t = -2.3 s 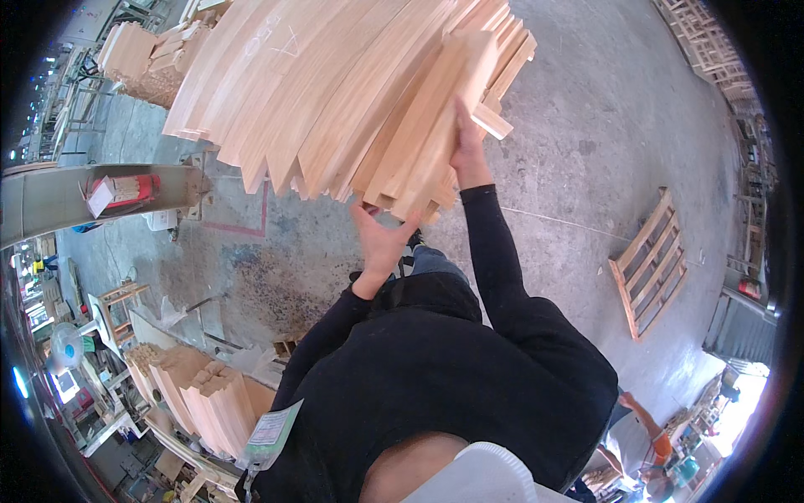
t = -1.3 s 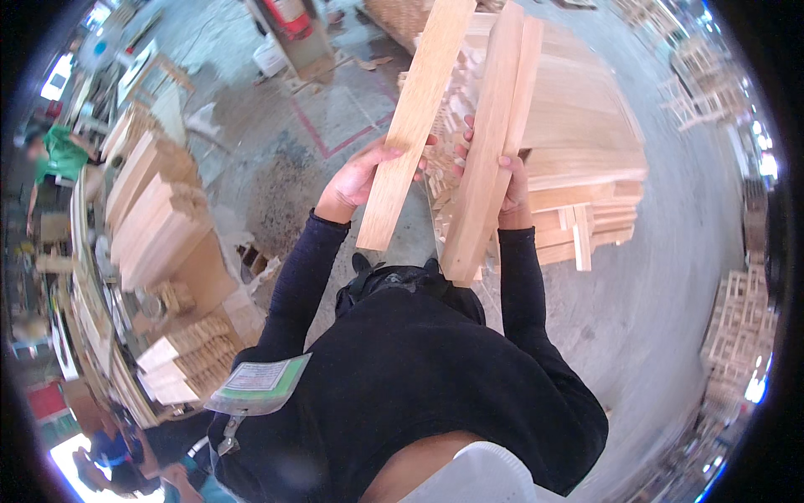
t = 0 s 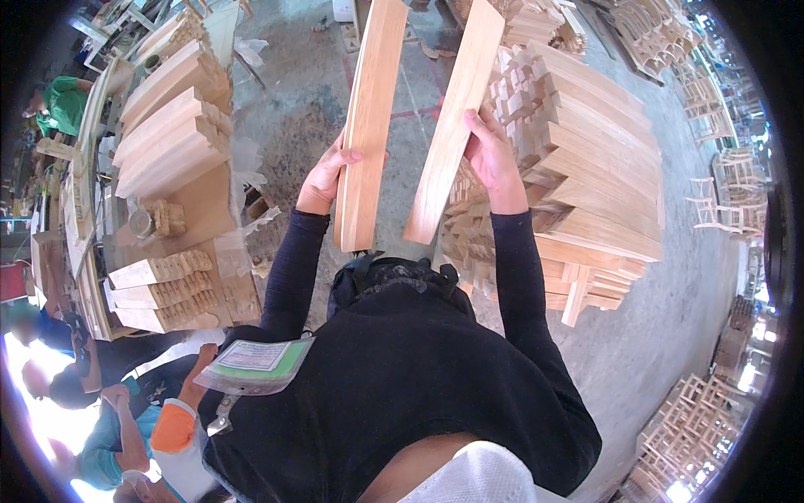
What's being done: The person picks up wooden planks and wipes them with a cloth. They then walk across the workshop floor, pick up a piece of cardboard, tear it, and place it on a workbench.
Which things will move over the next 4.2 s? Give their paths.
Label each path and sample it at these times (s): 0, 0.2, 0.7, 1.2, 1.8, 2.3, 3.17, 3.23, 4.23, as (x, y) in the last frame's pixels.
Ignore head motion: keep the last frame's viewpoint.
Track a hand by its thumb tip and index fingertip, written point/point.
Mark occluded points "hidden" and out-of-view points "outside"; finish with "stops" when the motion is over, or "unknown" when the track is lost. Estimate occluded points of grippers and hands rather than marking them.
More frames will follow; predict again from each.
bunch of curved wooden planks: (369, 123) (367, 124) (370, 133) (420, 130) (345, 166) (351, 133) (166, 155) (163, 158) (151, 160)
curved wooden plank: (455, 119) (470, 126) (490, 148) (455, 143) (459, 162) (373, 123) (164, 147) (160, 150) (151, 148)
left hand: (360, 155)/(372, 120) (356, 158)/(369, 122) (354, 172)/(368, 121) (438, 159)/(402, 104) (344, 153)/(352, 127) (394, 165)/(320, 134) (166, 147)/(181, 154) (163, 148)/(178, 155) (160, 147)/(162, 176)
right hand: (473, 110)/(461, 95) (485, 99)/(457, 92) (511, 105)/(458, 81) (482, 106)/(437, 96) (489, 110)/(449, 103) (373, 92)/(348, 107) (192, 160)/(184, 141) (190, 157)/(182, 142) (169, 152)/(151, 139)

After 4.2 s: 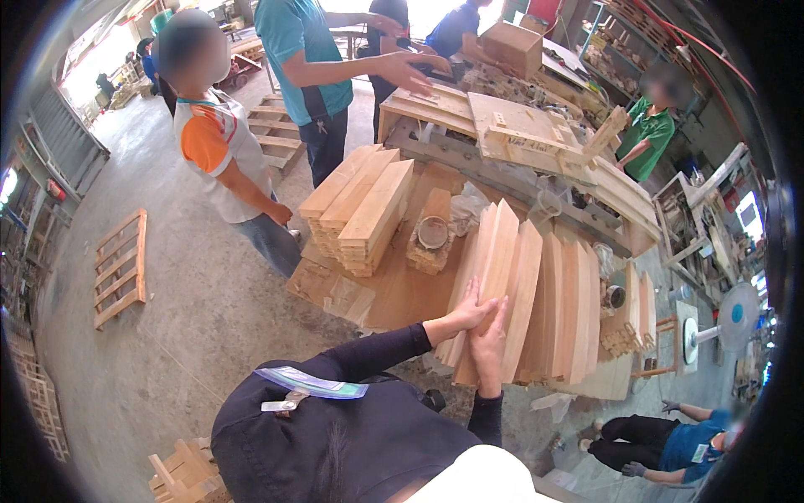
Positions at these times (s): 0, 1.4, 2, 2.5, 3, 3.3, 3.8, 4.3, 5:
curved wooden plank: (502, 289) (525, 302) (537, 312) (545, 294) (527, 283) (512, 286) (519, 297) stops
left hand: (497, 300)/(474, 277) (498, 303)/(470, 279) (492, 316)/(468, 283) (492, 317)/(475, 279) (494, 315)/(471, 279) (496, 309)/(469, 281) (500, 306)/(473, 279) (471, 293)/(472, 293) (380, 327)/(383, 339)
right hand: (470, 320)/(508, 298) (512, 340)/(542, 311) (524, 341)/(551, 316) (528, 327)/(560, 298) (511, 316)/(544, 289) (503, 311)/(537, 290) (517, 312)/(537, 302) (484, 308)/(514, 290) (485, 316)/(506, 290)

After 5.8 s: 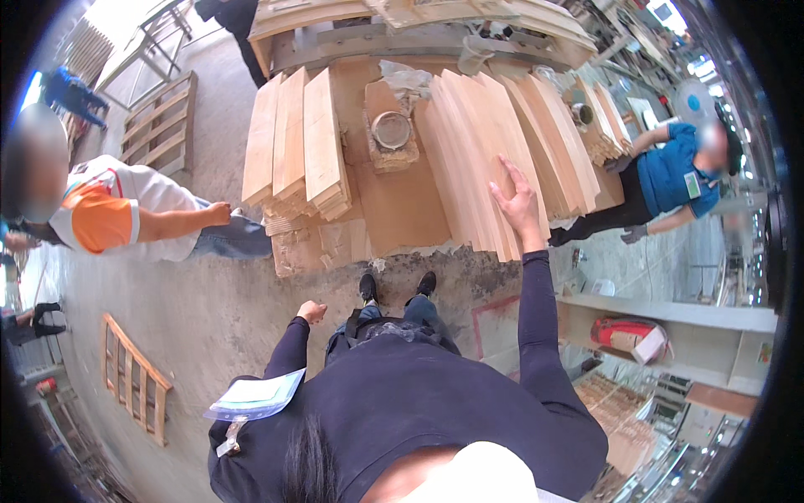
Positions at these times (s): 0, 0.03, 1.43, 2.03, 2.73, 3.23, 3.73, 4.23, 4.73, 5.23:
white cloth: (406, 80) (406, 80) (406, 80) (406, 80) (421, 64) (566, 24) (572, 104) (560, 106) (580, 99) (560, 135)
left hand: (324, 308)/(322, 316) (323, 307)/(320, 314) (487, 88)/(481, 99) (413, 73)/(400, 73) (418, 54)/(407, 51) (563, 18)/(558, 16) (554, 69)/(550, 68) (525, 75)/(526, 66) (589, 114)/(584, 104) (483, 50)/(476, 47)
right hand: (494, 186)/(504, 158) (494, 185)/(504, 158) (556, 198)/(547, 175) (568, 171)/(559, 161) (564, 132)/(553, 124) (570, 70)/(537, 65) (573, 101)/(565, 97) (564, 105)/(560, 102) (585, 97)/(569, 92) (564, 129)/(552, 128)

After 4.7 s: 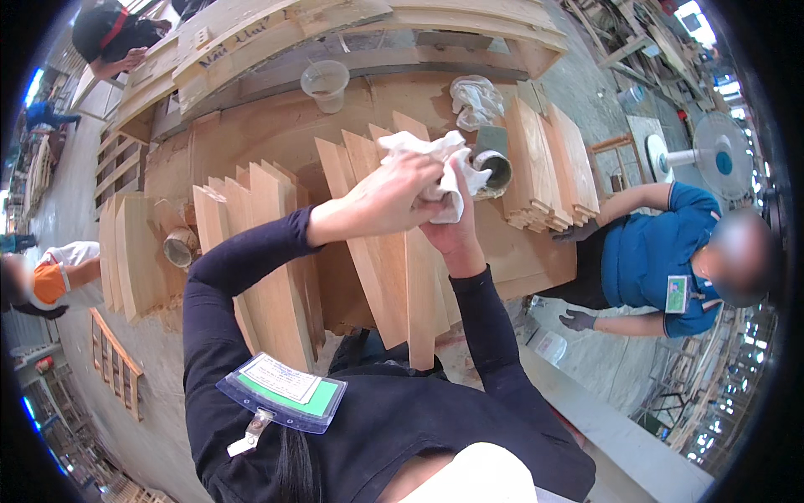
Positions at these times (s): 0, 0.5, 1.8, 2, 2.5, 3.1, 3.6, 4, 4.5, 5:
white cloth: (440, 170) (423, 219) (428, 207) (418, 191) (366, 149) (413, 214) (497, 267) (518, 258) (485, 290) (521, 259)
flat brown wooden stick: hidden hidden (311, 103) (384, 152) (342, 196) (359, 267) (337, 256) (346, 253) (351, 258) (335, 261)
left hand: (439, 208)/(433, 187) (330, 86)/(325, 82) (303, 120)/(300, 136) (356, 187)/(350, 190) (353, 214)/(344, 227) (326, 293)/(317, 308) (311, 298)/(310, 313) (320, 298)/(318, 312) (321, 306)/(319, 319) (309, 310)/(311, 324)
right hand: (457, 163)/(427, 154) (427, 211)/(417, 204) (465, 188)/(428, 175) (453, 168)/(419, 152) (344, 125)/(349, 124) (405, 182)/(388, 174) (484, 272)/(494, 263) (510, 266)/(517, 263) (489, 304)/(479, 257) (516, 276)/(521, 248)

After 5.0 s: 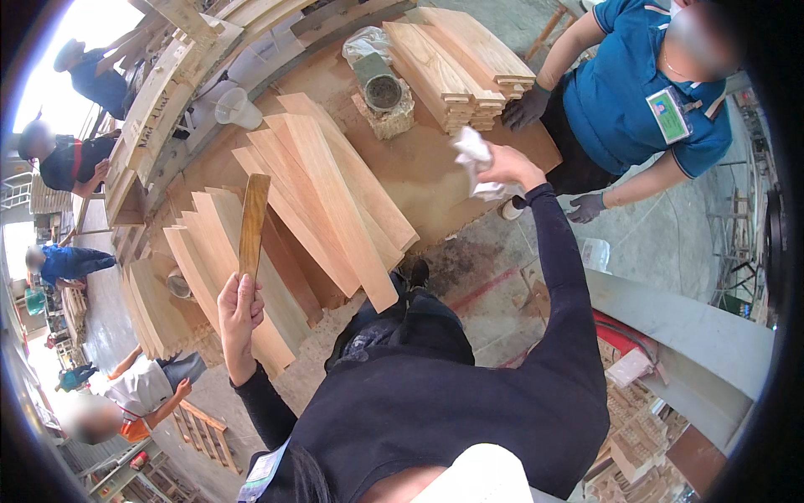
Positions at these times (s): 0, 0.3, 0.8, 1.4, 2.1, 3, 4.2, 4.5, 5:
white cloth: (476, 161) (501, 186) (417, 150) (450, 223) (446, 189) (447, 165) (460, 187) (438, 205) (466, 218)
flat brown wooden stick: (253, 229) (252, 229) (236, 241) (284, 220) (344, 218) (412, 253) (283, 225) (276, 193) (279, 204)
left hand: (246, 276)/(255, 289) (245, 276)/(254, 289) (238, 285)/(247, 296) (275, 264)/(284, 277) (327, 265)/(333, 277) (398, 290)/(387, 292) (296, 245)/(295, 243) (285, 206)/(276, 209) (231, 103)/(229, 98)
right hand: (479, 181)/(476, 152) (492, 188)/(499, 168) (438, 171)/(429, 145) (450, 239)/(450, 222) (453, 186)/(436, 182) (441, 157)/(442, 150) (475, 158)/(451, 152) (472, 172)/(437, 169) (493, 198)/(473, 191)

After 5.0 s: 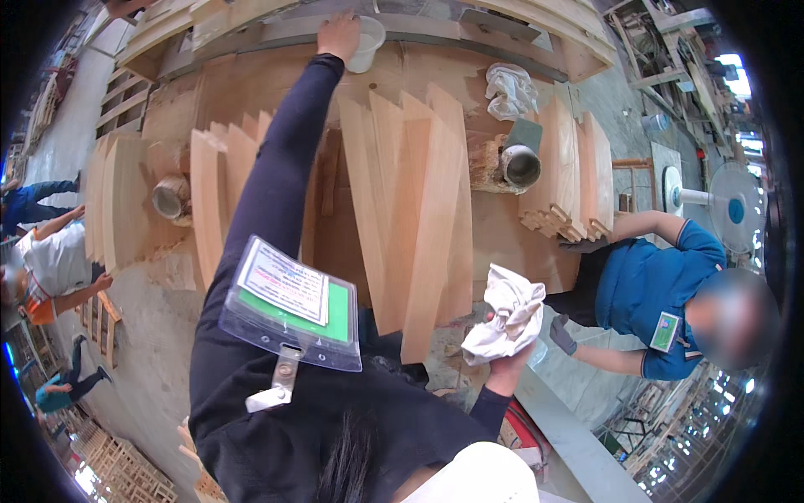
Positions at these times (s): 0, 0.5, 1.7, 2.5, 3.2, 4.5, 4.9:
white cloth: (505, 314) (507, 304) (412, 76) (395, 74) (442, 214) (390, 48) (272, 50)
thin wooden stick: hidden hidden (394, 107) (381, 134) (422, 281) (148, 295) (148, 300)
left hand: (350, 28)/(351, 21) (336, 20)/(335, 20) (390, 125)/(382, 130) (369, 147)/(371, 166) (420, 304)/(416, 291) (160, 334)/(167, 330) (165, 336)/(171, 330)
right hand: (537, 317)/(523, 296) (537, 304)/(524, 282) (403, 62)/(406, 62) (390, 62)/(398, 59) (448, 211)/(438, 193) outside (269, 33)/(282, 33)

